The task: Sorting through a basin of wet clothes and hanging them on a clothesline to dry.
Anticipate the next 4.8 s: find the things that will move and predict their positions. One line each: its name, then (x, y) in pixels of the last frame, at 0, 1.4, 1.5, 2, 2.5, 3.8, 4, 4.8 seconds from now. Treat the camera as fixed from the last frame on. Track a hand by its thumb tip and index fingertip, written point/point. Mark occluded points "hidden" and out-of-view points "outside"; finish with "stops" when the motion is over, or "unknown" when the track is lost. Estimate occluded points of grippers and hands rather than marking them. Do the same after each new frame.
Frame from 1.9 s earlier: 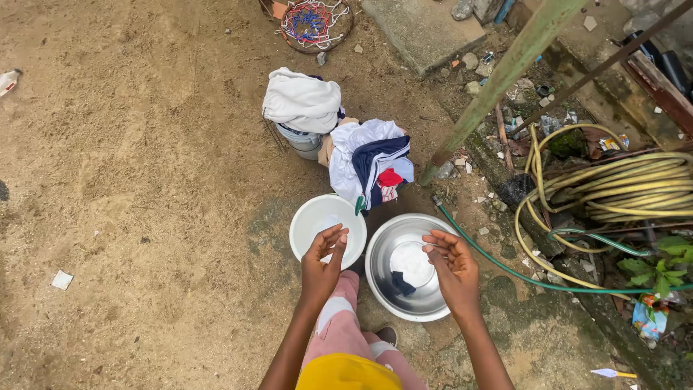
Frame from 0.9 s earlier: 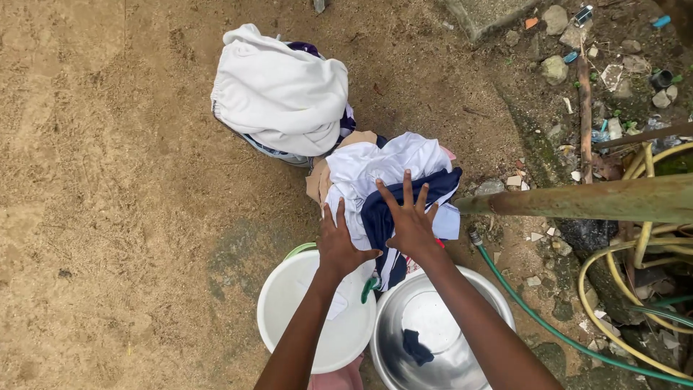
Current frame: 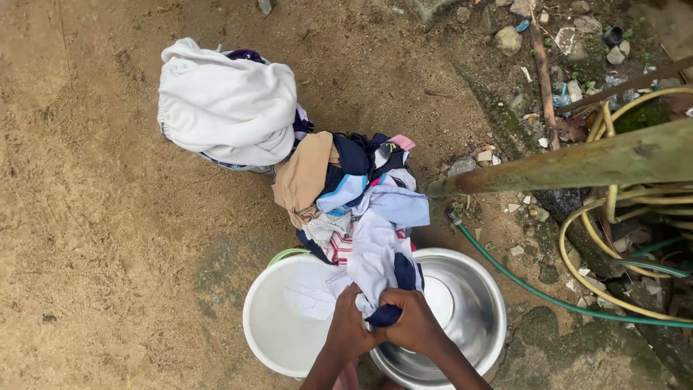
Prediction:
white shirt: (374, 260) (456, 361) (485, 384) (461, 362) (428, 309) stops
navy jacket with white and green trim: (398, 284) (403, 325) (409, 318) (389, 273) stops
tan garment: (304, 173) (304, 173) (304, 173) (304, 173) (304, 173) (295, 159) (294, 159) (330, 209)
light blue and navy clothing with turquoise trim: (379, 200) (379, 200) (379, 200) (379, 200) (379, 200) (381, 178) (377, 173) (384, 176)
left hand: (390, 330)/(365, 284) outside outside/(517, 371) (411, 369)/(409, 340) (417, 346)/(419, 341) (336, 215)/(297, 171) (325, 196)/(289, 169) (347, 247)/(345, 248)
right hand: (377, 326)/(389, 318) outside outside outside/(484, 388) (442, 353)/(445, 335) (343, 197)/(341, 187) (345, 199)/(342, 188) (348, 203)/(373, 157)

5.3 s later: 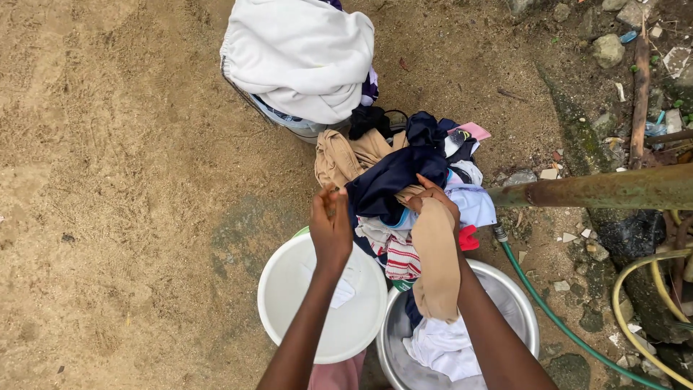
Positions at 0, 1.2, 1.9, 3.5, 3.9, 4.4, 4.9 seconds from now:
tan garment: (431, 244) (420, 249) (364, 241) outside (459, 305) (459, 296) (459, 296)
black stringy garment: (371, 119) (362, 164) (340, 219) hidden hidden hidden (426, 347)
navy trousers with red piping: (392, 179) (392, 179) (392, 179) (456, 260) (452, 250) (441, 265) (425, 208)
left hand: (342, 193)/(334, 185) (357, 228)/(378, 187) (360, 275)/(361, 249) outside (438, 338)/(434, 324) (381, 231)/(361, 226) (375, 201)/(376, 187)
right hand: (406, 203)/(410, 200) (418, 268)/(435, 239) (458, 256)/(479, 213) outside outside/(482, 377) outside (463, 272)/(485, 229)

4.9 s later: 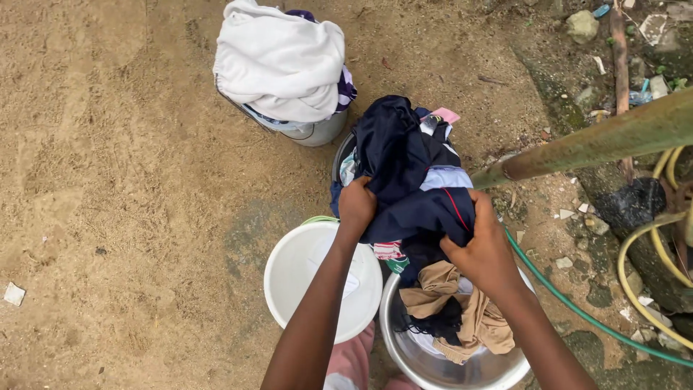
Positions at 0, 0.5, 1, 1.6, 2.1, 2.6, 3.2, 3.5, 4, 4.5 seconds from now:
navy trousers with red piping: (409, 190) (383, 200) (428, 312) (468, 354) outside (491, 352) (481, 325) stops
red and white striped garment: (388, 250) (388, 250) (388, 250) (388, 250) (388, 250) (388, 250) (424, 260) (422, 265) (464, 300) (503, 347)
left hand: (365, 190)/(365, 177) (353, 226)/(366, 220) (383, 256)/(367, 215) outside/(482, 388) outside/(528, 381) (453, 348)/(458, 308) (383, 281)/(369, 245) (398, 323)/(396, 300) (403, 285)/(404, 284) (475, 365)/(464, 343)
right hand: (444, 241)/(460, 199) (391, 213)/(379, 183) (417, 242)/(424, 217) (466, 309)/(487, 287) (489, 356)/(513, 348) (477, 364)/(492, 365) (430, 304)/(439, 294) (386, 277)/(432, 255) (437, 329)/(428, 307) outside/(482, 387)

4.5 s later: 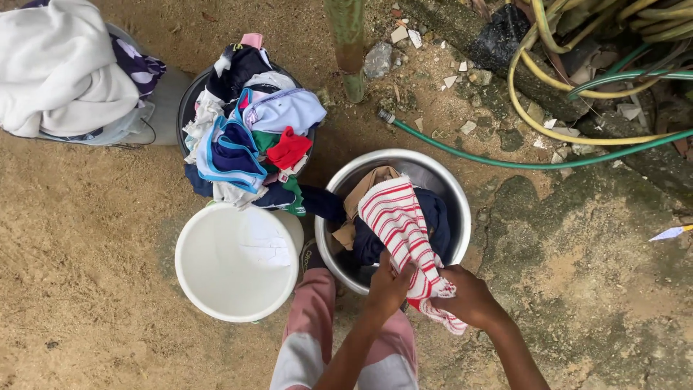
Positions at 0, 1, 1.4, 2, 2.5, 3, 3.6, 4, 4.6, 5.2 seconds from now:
red and white striped garment: (406, 238) (361, 198) stops
light blue and navy clothing with turquoise trim: (249, 132) (247, 139) (243, 135) (392, 149) (436, 266) (398, 235) stops
off-white frayed garment: (206, 125) (206, 125) (206, 125) (206, 125) (206, 125) (206, 125) (206, 125) (206, 125) (226, 132) (197, 177)
left hand: (410, 263)/(400, 247) (249, 167)/(232, 155) (230, 142)/(238, 145) (361, 207)/(342, 168) (420, 250)/(421, 245) (352, 277)/(337, 245) (340, 231)/(340, 235) (266, 187)/(240, 175) (261, 177)/(242, 164) (235, 239)/(222, 221)
right hand: (429, 306)/(430, 276) (270, 173)/(253, 114) (268, 151)/(261, 112) (400, 148)/(404, 141) (436, 287)/(443, 256) (420, 298)/(442, 275) (383, 264)/(382, 248) (291, 202)/(293, 179) (255, 174)/(261, 149) (217, 196)/(238, 174)

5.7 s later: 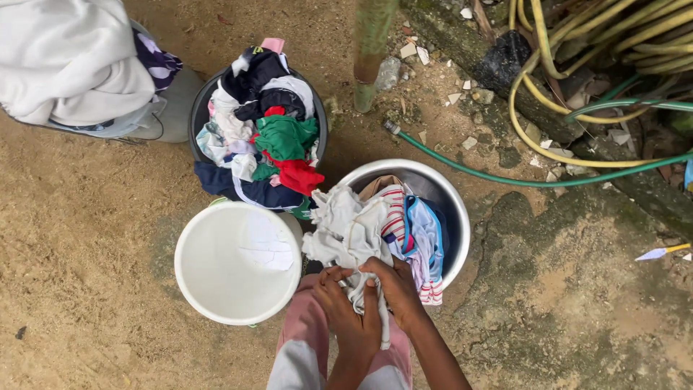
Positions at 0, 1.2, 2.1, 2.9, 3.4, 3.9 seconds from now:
off-white frayed garment: (349, 233) (430, 204) stops
green garment: (285, 136) (285, 136) (307, 139) (331, 178) (412, 312) (398, 308)
red cloth: (299, 175) (299, 175) (305, 174) (240, 180) stops
left hand: (367, 283)/(343, 269) (376, 279)/(369, 270) (312, 185)/(284, 153) (319, 209)/(313, 185) (372, 306)/(389, 305) (361, 309)/(347, 301)
right hand: (366, 267)/(364, 267) (390, 299)/(393, 281) (309, 165)/(312, 144) (370, 132)/(343, 134) (416, 325)/(418, 303) (394, 345)/(419, 305)

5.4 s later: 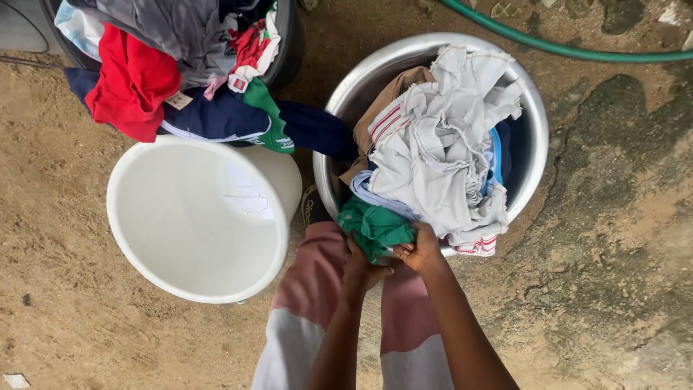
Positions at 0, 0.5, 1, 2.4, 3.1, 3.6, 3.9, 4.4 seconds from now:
green garment: (376, 225) (403, 209) (398, 199) (402, 188) (407, 190) (371, 210) stops
left hand: (392, 266)/(351, 233) (427, 193)/(417, 175) (383, 259)/(377, 226) (374, 262)/(383, 226) (385, 246)/(384, 225) (313, 241)/(320, 248) (237, 224)/(242, 220) (193, 125)/(87, 60)
right hand: (410, 224)/(410, 234) (448, 218)/(458, 222) (410, 248)/(422, 201) (438, 244)/(431, 199) (441, 230)/(431, 196) (388, 223)/(384, 195) (312, 174)/(302, 139) (182, 100)/outside

